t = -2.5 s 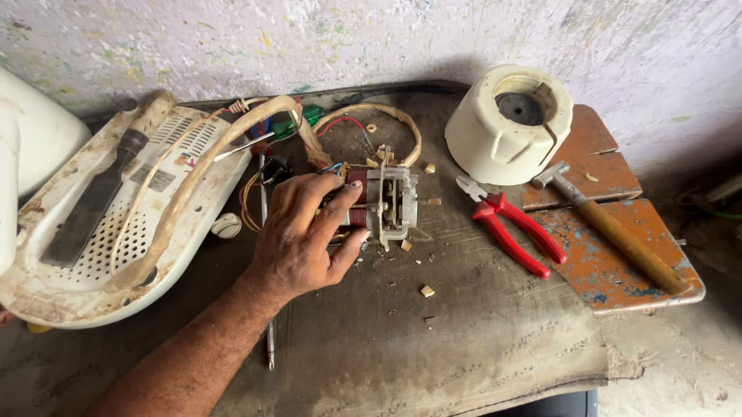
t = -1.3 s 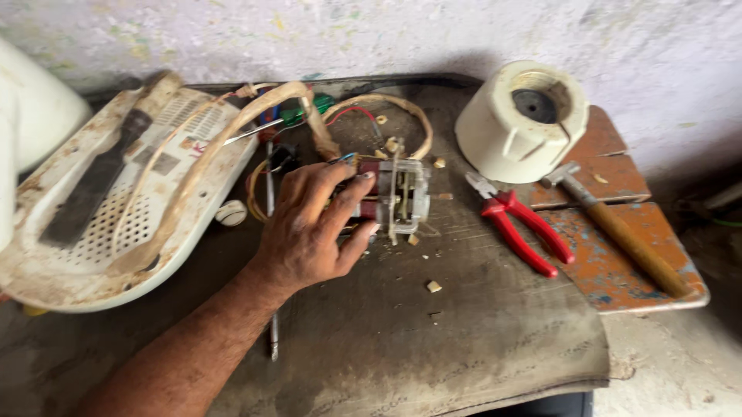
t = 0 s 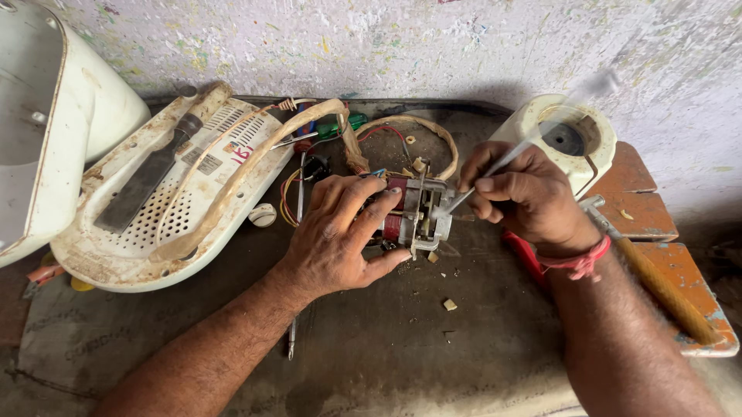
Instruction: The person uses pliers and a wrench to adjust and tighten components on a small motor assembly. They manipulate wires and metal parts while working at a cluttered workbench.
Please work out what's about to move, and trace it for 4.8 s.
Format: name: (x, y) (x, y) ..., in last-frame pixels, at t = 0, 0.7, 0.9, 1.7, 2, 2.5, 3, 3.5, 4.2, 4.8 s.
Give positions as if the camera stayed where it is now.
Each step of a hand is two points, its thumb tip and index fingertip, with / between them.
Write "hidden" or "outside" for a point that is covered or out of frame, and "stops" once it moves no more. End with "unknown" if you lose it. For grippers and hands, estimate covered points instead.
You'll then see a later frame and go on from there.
small electric motor with red core: (403, 213) (404, 213) (405, 214) (412, 217) (412, 217) (409, 206) (408, 205) (402, 172) (403, 179) (401, 182)
long steel ring wrench: (524, 145) (470, 143) (469, 151) (453, 144) (462, 142) (434, 260) (429, 293) (525, 130) (448, 117) (429, 125)
left hand: (404, 256)/(394, 194) (411, 258)/(399, 190) (419, 267)/(409, 184) (409, 261)/(415, 176) (410, 260)/(415, 173) (413, 246)/(410, 177) (391, 225)/(405, 159) (397, 215)/(401, 133) (401, 212)/(406, 134) (402, 212)/(409, 136)
right hand: (487, 184)/(468, 185) (437, 179)/(438, 184) (435, 184)/(436, 187) (431, 200)/(435, 196) (439, 195)/(442, 193) (438, 257)/(425, 242) (433, 292)/(424, 268) (501, 130)/(472, 156) (420, 131)/(435, 146) (409, 143)/(425, 146)

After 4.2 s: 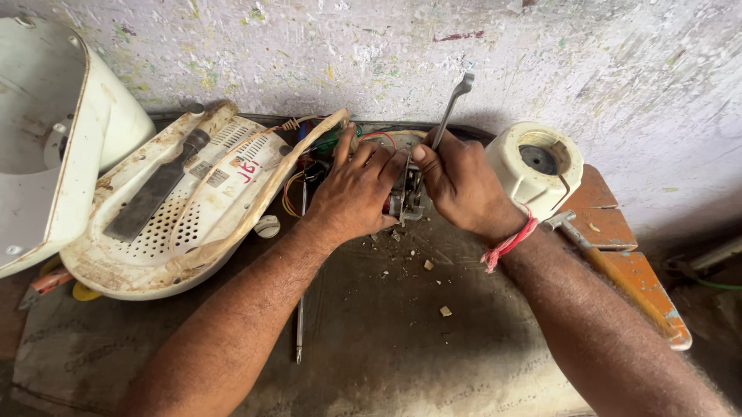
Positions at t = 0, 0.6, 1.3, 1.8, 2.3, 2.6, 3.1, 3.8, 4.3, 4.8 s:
long steel ring wrench: (438, 137) (422, 143) (408, 261) (491, 136) (436, 130) (427, 155) (423, 174) (487, 179) (427, 125) (430, 127)
left hand: (395, 223)/(400, 152) (395, 222)/(402, 153) (378, 201)/(398, 149) (394, 223)/(395, 148) stops
right hand: (415, 148)/(427, 162) (405, 158)/(419, 162) (415, 255)/(404, 234) (458, 149)/(447, 177) (409, 148)/(419, 158) (401, 169)/(410, 161) (397, 185)/(407, 184) (435, 189)/(426, 197) (408, 147)/(416, 170) (404, 155)/(413, 172)

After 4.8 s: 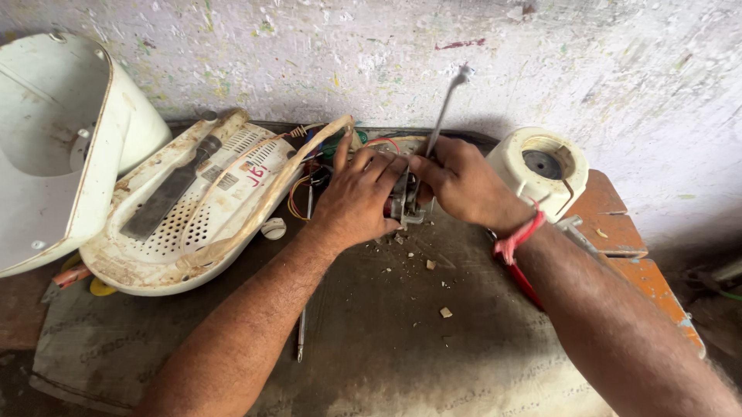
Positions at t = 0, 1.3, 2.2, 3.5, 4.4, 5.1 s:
long steel ring wrench: (435, 134) (516, 190) (437, 156) (415, 269) (470, 191) (434, 146)
left hand: (396, 229)/(401, 158) (413, 226)/(400, 157) (408, 216)/(398, 158) (383, 219)/(403, 156) stops
right hand: (409, 161)/(417, 178) (483, 184)/(467, 190) (412, 172)/(422, 181) (423, 273)/(406, 252) (438, 188)/(438, 205) (408, 154)/(423, 173)

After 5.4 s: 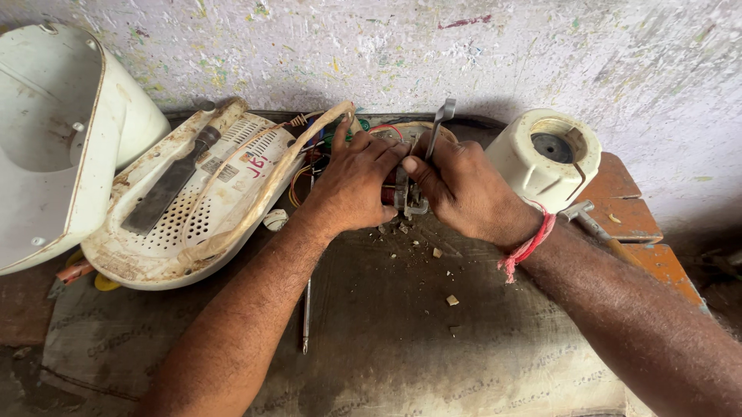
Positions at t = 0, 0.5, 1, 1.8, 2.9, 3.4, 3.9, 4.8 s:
small electric motor with red core: (399, 189) (401, 185) (394, 187) (401, 184) (399, 187) (401, 188) (404, 178) (412, 162)
long steel ring wrench: (430, 149) (450, 187) (407, 181) (467, 129) (445, 152) (435, 137) (425, 251) (442, 230)
left hand: (391, 214)/(403, 146) (392, 215)/(404, 144) (394, 212)/(406, 145) (390, 216)/(403, 148) (391, 216)/(404, 148) (390, 214)/(403, 151) (382, 210)/(399, 143) (397, 205)/(410, 127)
right hand: (407, 163)/(415, 160) (420, 195)/(430, 192) (397, 196)/(407, 193) (431, 138)/(438, 154) (418, 165)/(427, 179) (412, 152)/(422, 173) (434, 250)/(417, 222) (423, 204)/(422, 181)

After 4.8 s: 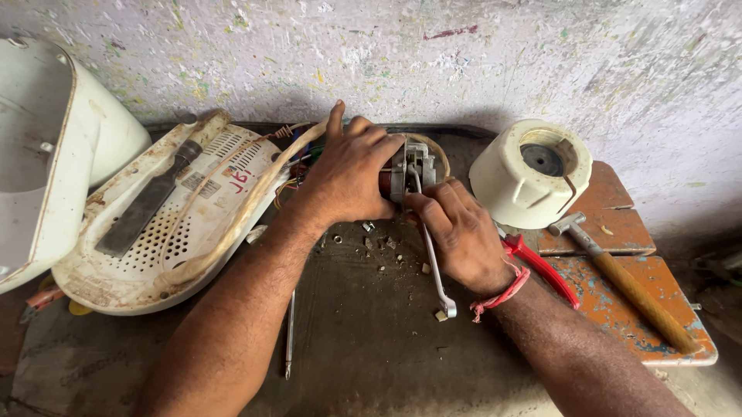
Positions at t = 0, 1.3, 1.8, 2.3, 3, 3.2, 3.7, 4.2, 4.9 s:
long steel ring wrench: (430, 246) (459, 96) (439, 90) (395, 227) (436, 91) (435, 92) (414, 83) (435, 93) (429, 89)
left hand: (386, 218)/(397, 138) (386, 223)/(389, 155) (389, 221)/(389, 156) (392, 217)/(393, 150) (389, 219)/(388, 153) stops
right hand: (411, 218)/(408, 196) (440, 100)/(430, 133) (412, 107)/(416, 133) (395, 217)/(395, 202) (420, 91)/(421, 131) (415, 97)/(418, 132) (393, 106)/(412, 128) (416, 114)/(422, 135) (412, 109)/(419, 135)

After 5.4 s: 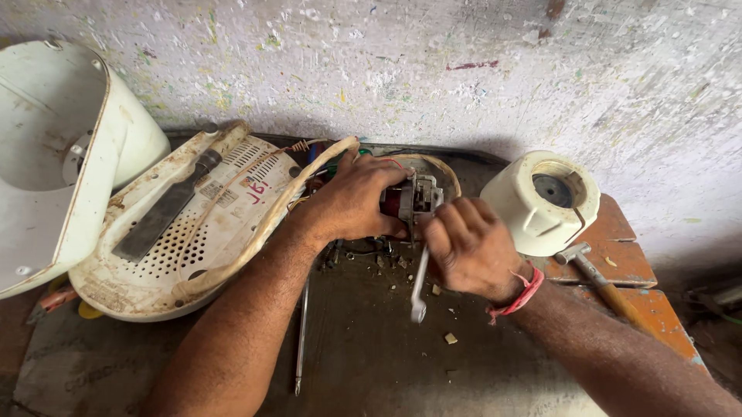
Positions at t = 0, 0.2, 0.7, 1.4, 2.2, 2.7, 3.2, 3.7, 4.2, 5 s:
long steel ring wrench: (423, 259) (507, 188) (450, 122) (419, 261) (447, 123) (438, 158) (494, 179) (452, 126) (427, 205) (461, 122)
right hand: (431, 243)/(426, 213) (465, 183)/(469, 185) (431, 133)/(433, 160) (420, 244)/(419, 223) (433, 125)/(433, 160) (416, 168)/(427, 172) (460, 189)/(464, 198) (437, 126)/(435, 159) (413, 204)/(420, 200) (449, 119)/(444, 156)

